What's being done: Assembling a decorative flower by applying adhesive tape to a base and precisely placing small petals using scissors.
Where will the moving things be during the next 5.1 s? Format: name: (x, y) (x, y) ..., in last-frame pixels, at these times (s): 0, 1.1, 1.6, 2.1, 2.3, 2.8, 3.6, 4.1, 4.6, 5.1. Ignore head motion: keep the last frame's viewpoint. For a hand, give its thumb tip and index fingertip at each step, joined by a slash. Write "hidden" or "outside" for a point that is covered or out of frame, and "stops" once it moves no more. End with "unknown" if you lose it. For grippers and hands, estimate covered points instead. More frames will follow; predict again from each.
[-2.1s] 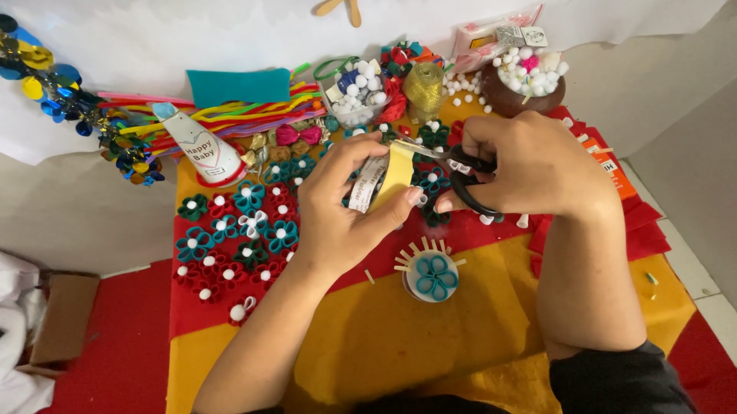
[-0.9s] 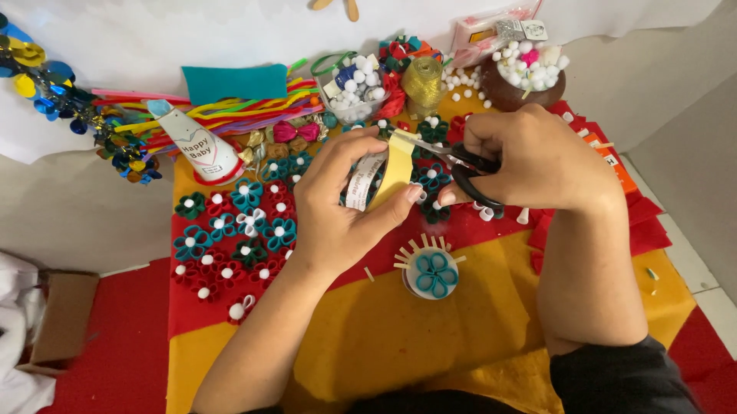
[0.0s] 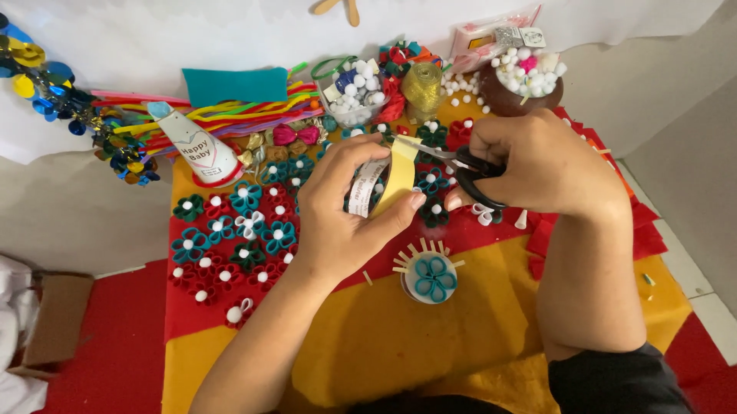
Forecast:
black-handled scissors: (463, 169) (472, 158) (489, 145) (492, 148) (492, 150) (450, 213) (520, 286) (515, 297) (496, 288) (472, 276)
roll of yellow tape: (383, 181) (376, 185) (365, 251) (363, 258) (351, 295) stops
small strip of yellow tape: hidden (418, 131) (438, 108) (438, 112) (437, 117) (399, 204) (398, 196) (433, 243) (451, 258) (459, 249)
left hand: (415, 198)/(386, 155) (406, 199)/(370, 151) (383, 276)/(349, 222) (388, 302)/(347, 229) (396, 292)/(346, 220) (386, 208)/(380, 197) (389, 216)/(394, 201) (399, 229)/(428, 249) (439, 257)/(449, 266) (448, 276)/(430, 231)
right hand: (487, 181)/(493, 168) (481, 178)/(507, 163) (488, 171)/(516, 150) (485, 175)/(522, 151) (483, 185)/(520, 150) (476, 215)/(478, 198) (543, 311)/(541, 289) (519, 291)/(524, 285) (458, 268)/(459, 256) (469, 258)/(473, 253)

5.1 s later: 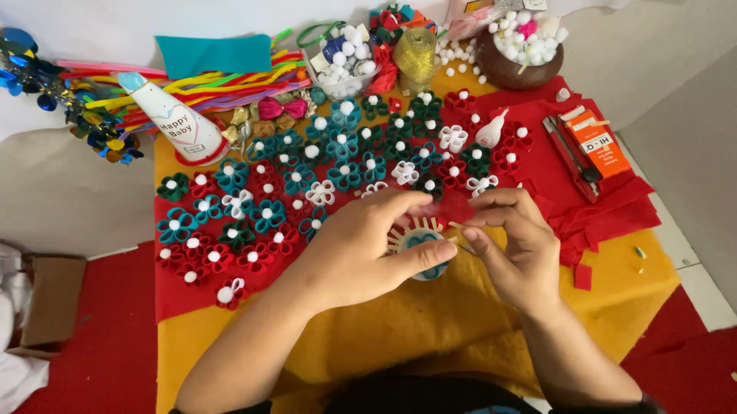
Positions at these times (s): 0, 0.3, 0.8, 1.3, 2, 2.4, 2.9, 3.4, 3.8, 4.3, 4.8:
black-handled scissors: (464, 248) (464, 248) (464, 248) (464, 248) (517, 266) (534, 320) (507, 334) (501, 337) (500, 341) (502, 321) (516, 262)
small strip of yellow tape: (456, 225) (465, 253) (436, 302) (430, 319) (452, 296) (458, 300) (462, 310) (463, 312) (465, 312) (449, 328) (457, 315)
left hand: (444, 254)/(426, 207) (434, 275)/(418, 228) (427, 307)/(422, 286) (419, 321)/(415, 320) (414, 351)/(441, 307) (417, 355)/(445, 312) (417, 360)/(450, 318) (418, 363)/(451, 320) (420, 363)/(451, 319) (414, 363)/(438, 328) (416, 359)/(446, 320)
right hand: (466, 235)/(470, 229) (466, 259)/(473, 244) (442, 312)/(446, 298) (463, 310)/(469, 293) (530, 287)/(539, 267) (527, 362)/(521, 327) (512, 379)/(498, 359) (499, 386)/(502, 360) (495, 386)/(502, 362) (492, 355)/(505, 327) (535, 280)/(537, 267)

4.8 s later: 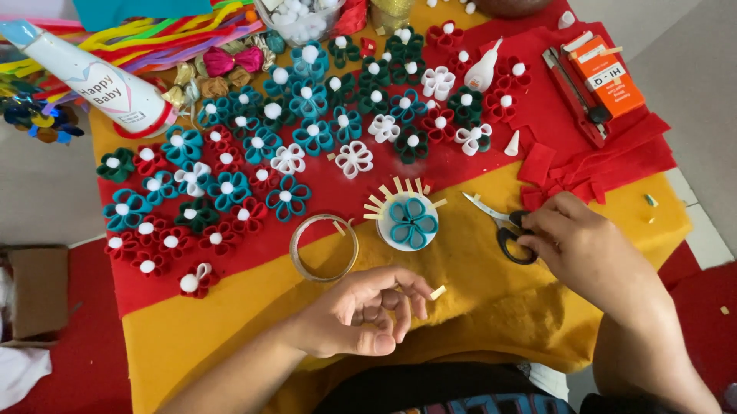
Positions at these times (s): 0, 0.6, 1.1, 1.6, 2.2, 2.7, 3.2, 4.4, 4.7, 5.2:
small strip of yellow tape: (438, 292) (440, 262) (439, 265) (439, 269) (436, 281) (429, 284) (421, 273) (407, 309) stops
teal felt petal: (400, 232) (400, 232) (400, 232) (400, 232) (400, 232) (398, 244) (400, 280) (403, 316) (403, 313) (403, 309)
left hand: (390, 345)/(426, 297) (398, 373)/(439, 271) (401, 384)/(440, 277) (402, 386)/(442, 283) (394, 278)/(398, 258) (396, 256)/(395, 247) (404, 291)/(397, 284) (397, 317)/(392, 315) stops
right hand: (529, 242)/(531, 227) (446, 272)/(453, 263) (451, 272)/(452, 267) (457, 278)/(462, 270) (445, 286)/(450, 278) (438, 287)/(443, 278) (427, 272)/(437, 270) (409, 298)/(427, 284) stops

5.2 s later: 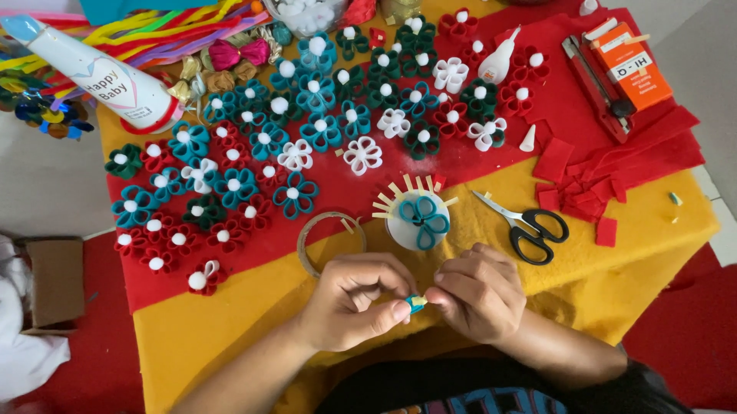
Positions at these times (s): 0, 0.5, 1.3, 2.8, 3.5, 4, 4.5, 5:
small strip of yellow tape: (419, 301) (422, 307) (419, 306) (401, 255) (415, 274) (418, 273) hidden hidden
teal felt petal: (413, 305) (414, 311) (417, 312) (390, 263) (404, 275) (405, 277) (400, 276) (398, 270)
teal felt petal: (425, 238) (425, 238) (425, 238) (422, 236) (427, 258) (423, 259) (417, 269) (416, 267)
left hand: (405, 313)/(403, 309) (404, 316)/(405, 310) (406, 318)/(407, 311) (399, 274)/(389, 260) (408, 283)/(402, 276) (409, 286)/(404, 281) (404, 283)/(400, 276) (403, 276)/(399, 269)
right hand: (423, 290)/(440, 278) (423, 297)/(445, 272) (417, 294)/(438, 271) (423, 251)/(424, 237) (439, 276)/(441, 262) (432, 277)/(437, 264) (428, 283)/(431, 275) (426, 284)/(430, 274)

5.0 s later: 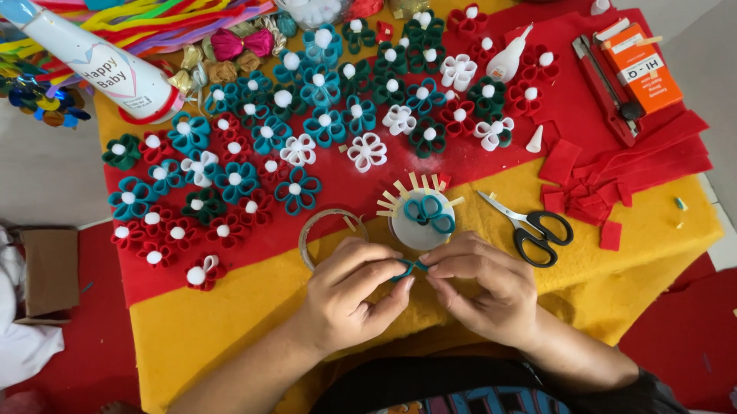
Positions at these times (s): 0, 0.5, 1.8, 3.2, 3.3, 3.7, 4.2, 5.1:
teal felt petal: (403, 269) (405, 265) (410, 264) (416, 272) (418, 274) (416, 270) (409, 241) (400, 241)
teal felt petal: (421, 267) (418, 263) (433, 273) (426, 288) (426, 291) (425, 281) (431, 238) (416, 240)
left hand: (407, 275)/(405, 268) (409, 279)/(406, 260) (422, 295)/(411, 266) (412, 286)/(415, 279) (413, 290)/(418, 281) (404, 281)/(412, 274) (409, 257)/(407, 240) (404, 247)/(401, 241)
right hand: (430, 283)/(435, 273) (422, 285)/(430, 270) (448, 271)/(446, 260) (433, 284)/(426, 273) (433, 285)/(428, 275) (433, 280)/(430, 268) (450, 260)/(453, 245) (427, 246)/(427, 242)

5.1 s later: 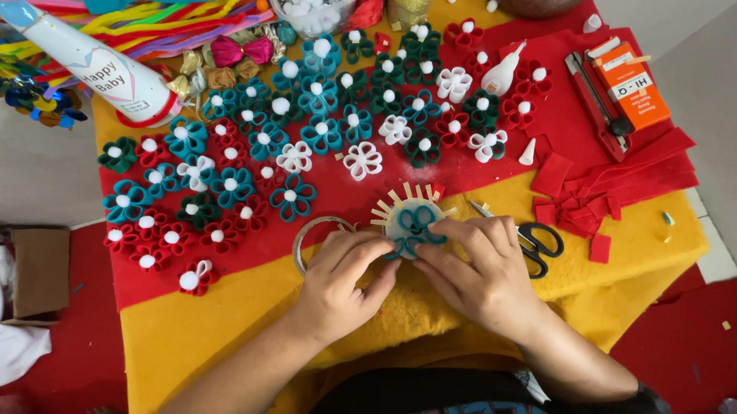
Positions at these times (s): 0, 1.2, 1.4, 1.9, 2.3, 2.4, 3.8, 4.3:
teal felt petal: (394, 248) (403, 248) (403, 250) (404, 249) (412, 258) (412, 258) (402, 246) (400, 251)
teal felt petal: (410, 247) (409, 253) (408, 247) (410, 252) (419, 260) (419, 261) (408, 251) (407, 256)
left hand: (398, 253)/(396, 248) (391, 263)/(391, 257) (402, 260)/(399, 252) (403, 257)/(399, 252) (400, 262)/(402, 262) (401, 263)/(404, 261) (398, 252)/(398, 245) (396, 260)/(395, 247)
right hand: (421, 254)/(421, 249) (417, 262)/(421, 260) (409, 259)/(415, 258) (430, 255)/(436, 250) (418, 268)/(422, 246) (421, 261)/(421, 246) (484, 199)/(483, 195) (467, 197)/(467, 202)

